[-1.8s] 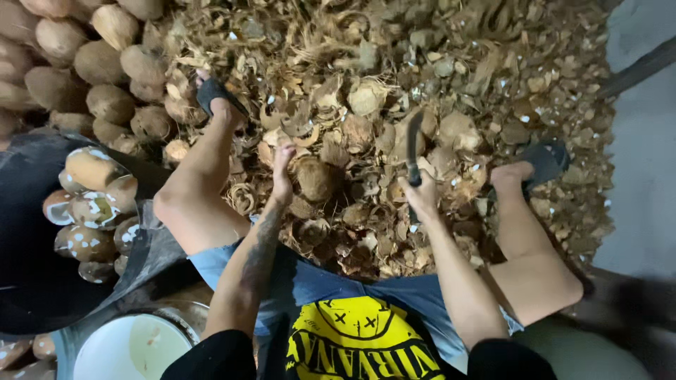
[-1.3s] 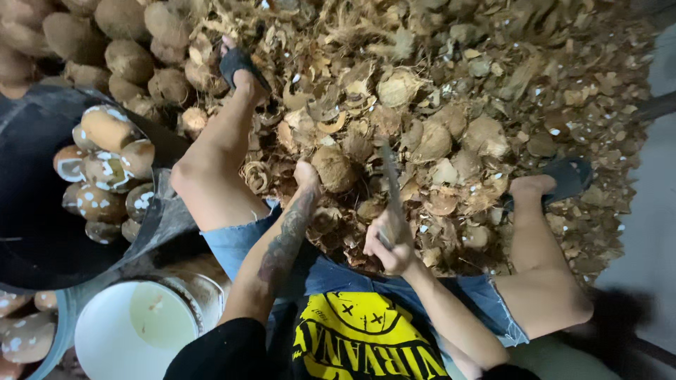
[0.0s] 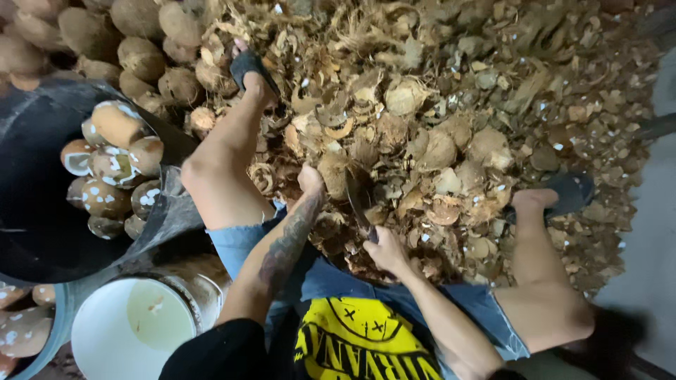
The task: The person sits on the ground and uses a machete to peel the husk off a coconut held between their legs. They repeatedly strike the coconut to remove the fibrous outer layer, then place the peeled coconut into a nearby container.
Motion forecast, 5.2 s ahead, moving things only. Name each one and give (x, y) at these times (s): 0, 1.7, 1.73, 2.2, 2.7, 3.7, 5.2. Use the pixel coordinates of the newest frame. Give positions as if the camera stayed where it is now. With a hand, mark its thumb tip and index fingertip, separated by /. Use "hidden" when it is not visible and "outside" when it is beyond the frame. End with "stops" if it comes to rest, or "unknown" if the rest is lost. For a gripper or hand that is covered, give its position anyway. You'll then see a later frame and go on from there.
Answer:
curved machete: (359, 209) (366, 195) (366, 196) (400, 199) (369, 201) (425, 251) (371, 208)
left hand: (310, 154)/(314, 168) (325, 145)/(329, 144) (326, 149)/(330, 149) (328, 153)/(328, 141) (322, 143)/(327, 149) (332, 143)/(323, 154) (334, 143)/(334, 149)
right hand: (364, 247)/(369, 249) (362, 229)/(364, 229) (362, 234)/(364, 230) (379, 229)/(383, 249) (364, 235)/(364, 230) (371, 236)/(373, 229) (361, 236)/(362, 236)

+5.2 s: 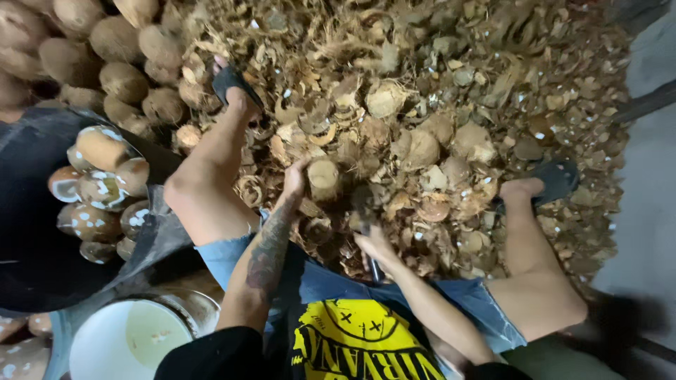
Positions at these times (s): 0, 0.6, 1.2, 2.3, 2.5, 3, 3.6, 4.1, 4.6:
curved machete: (363, 214) (391, 244) (394, 246) (451, 246) (350, 206) (441, 287) (457, 268) (382, 193) (350, 198)
left hand: (320, 154)/(321, 160) (327, 157)/(327, 157) (328, 153)/(325, 157) (313, 150)/(310, 147) (316, 152)/(313, 147) (310, 150)/(310, 144) (322, 157)/(329, 163) (319, 157)/(325, 161) (321, 157)/(323, 163)
right hand: (356, 242)/(357, 243) (365, 245)/(368, 243) (360, 243)/(361, 240) (385, 245)/(392, 254) (357, 240)/(359, 232) (372, 240)/(376, 243) (384, 250)/(394, 251) (378, 243)/(380, 244) (351, 241)/(352, 240)

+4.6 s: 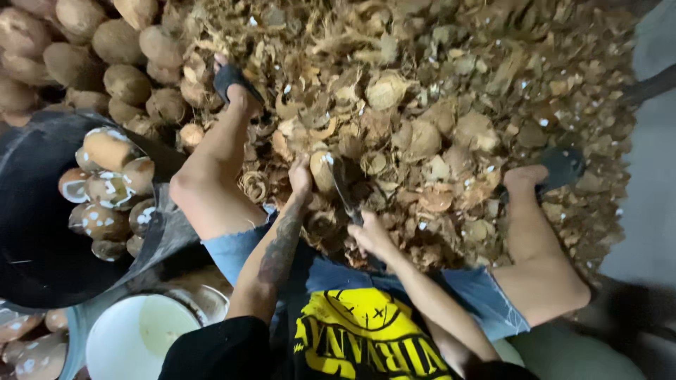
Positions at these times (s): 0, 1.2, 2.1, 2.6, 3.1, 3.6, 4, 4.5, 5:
curved machete: (345, 197) (377, 191) (345, 203) (404, 253) (359, 196) (378, 210) (451, 250) (341, 199) (411, 246)
left hand: (316, 157)/(318, 163) (323, 157)/(321, 156) (319, 157)/(318, 157) (310, 152)/(315, 158) (332, 167)/(326, 158) (304, 153)/(313, 162) (308, 155)/(313, 157) (321, 158)/(313, 159) (313, 160)/(316, 160)
right hand: (347, 239)/(348, 238) (369, 237)/(372, 243) (346, 242)/(350, 240) (352, 240)/(358, 236) (350, 235)/(356, 237) (364, 238)/(365, 241) (377, 235)/(389, 240) (345, 241)/(347, 241) (370, 274)/(376, 272)

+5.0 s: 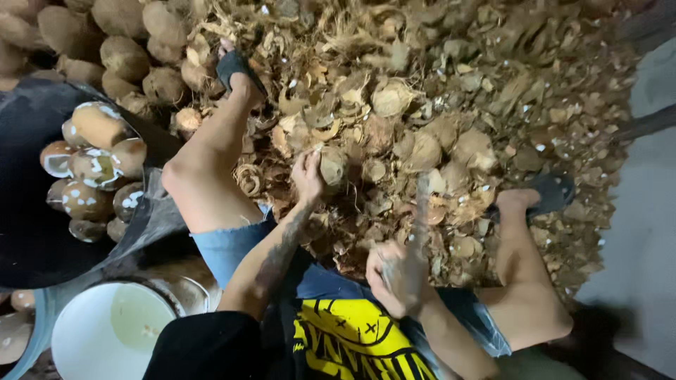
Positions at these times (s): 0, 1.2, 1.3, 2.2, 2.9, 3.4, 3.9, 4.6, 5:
curved machete: (412, 251) (359, 203) (362, 190) (425, 235) (428, 273) (390, 184) (353, 202) (360, 213) (398, 200)
right hand: (368, 275)/(373, 273) (358, 238)/(362, 244) (361, 238)/(365, 244) (377, 244)/(381, 253) (362, 236)/(370, 230) (374, 235)/(376, 240) (348, 239)/(349, 247) (352, 246)/(352, 248) (372, 240)/(374, 248)

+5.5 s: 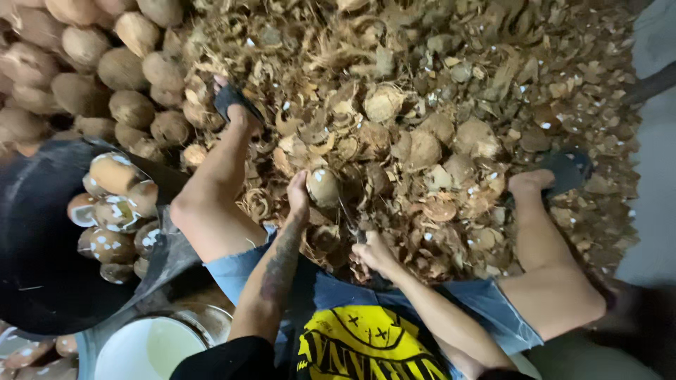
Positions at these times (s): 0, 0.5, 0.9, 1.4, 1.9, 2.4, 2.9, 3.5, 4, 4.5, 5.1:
curved machete: (351, 220) (434, 275) (360, 205) (420, 206) (352, 207) (359, 206) (376, 207) (358, 216) (411, 196) (399, 259) (408, 255)
left hand: (308, 164)/(312, 162) (302, 165)/(307, 165) (312, 165)/(308, 172) (309, 162)/(308, 161) (310, 172)/(314, 165) (304, 166)/(310, 166) (304, 157)/(310, 155) (313, 160)/(318, 158) (323, 167)/(320, 169) (315, 158)/(311, 167) (314, 161)/(319, 173)
right hand: (353, 254)/(354, 239) (371, 256)/(376, 260) (359, 249)/(363, 256) (387, 242)/(390, 256) (354, 248)/(356, 248) (357, 241)/(361, 237) (368, 244)/(371, 254) (359, 247)/(366, 264) (388, 228)/(390, 237) (371, 245)/(373, 243) (367, 246)/(371, 250)

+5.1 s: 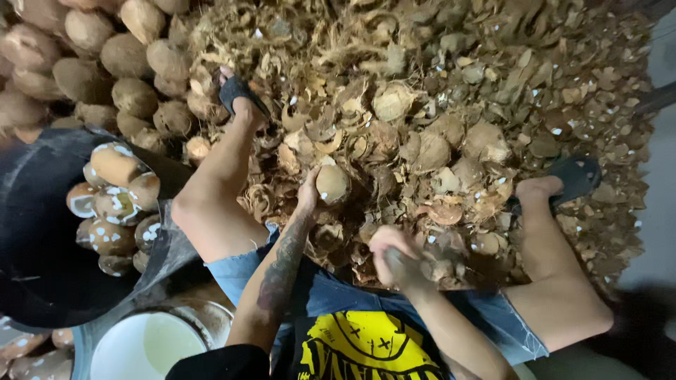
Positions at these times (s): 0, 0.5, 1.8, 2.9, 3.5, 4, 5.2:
coconut: (333, 184) (330, 182) (329, 183) (326, 183) (323, 188) (328, 197) (321, 189)
curved machete: (414, 266) (421, 220) (396, 213) (374, 205) (379, 218) (457, 245) (363, 220)
left hand: (321, 165)/(324, 177) (322, 166)/(317, 171) (320, 161)/(321, 169) (322, 163)/(322, 171) (314, 168)/(319, 170) (309, 179)/(316, 189) (308, 174)/(318, 172)
right hand: (372, 255)/(376, 259) (381, 249)/(385, 265) (373, 247)/(388, 260) (375, 245)/(377, 250) (365, 252)/(367, 268) (398, 270)/(406, 270) (366, 254)/(367, 255)

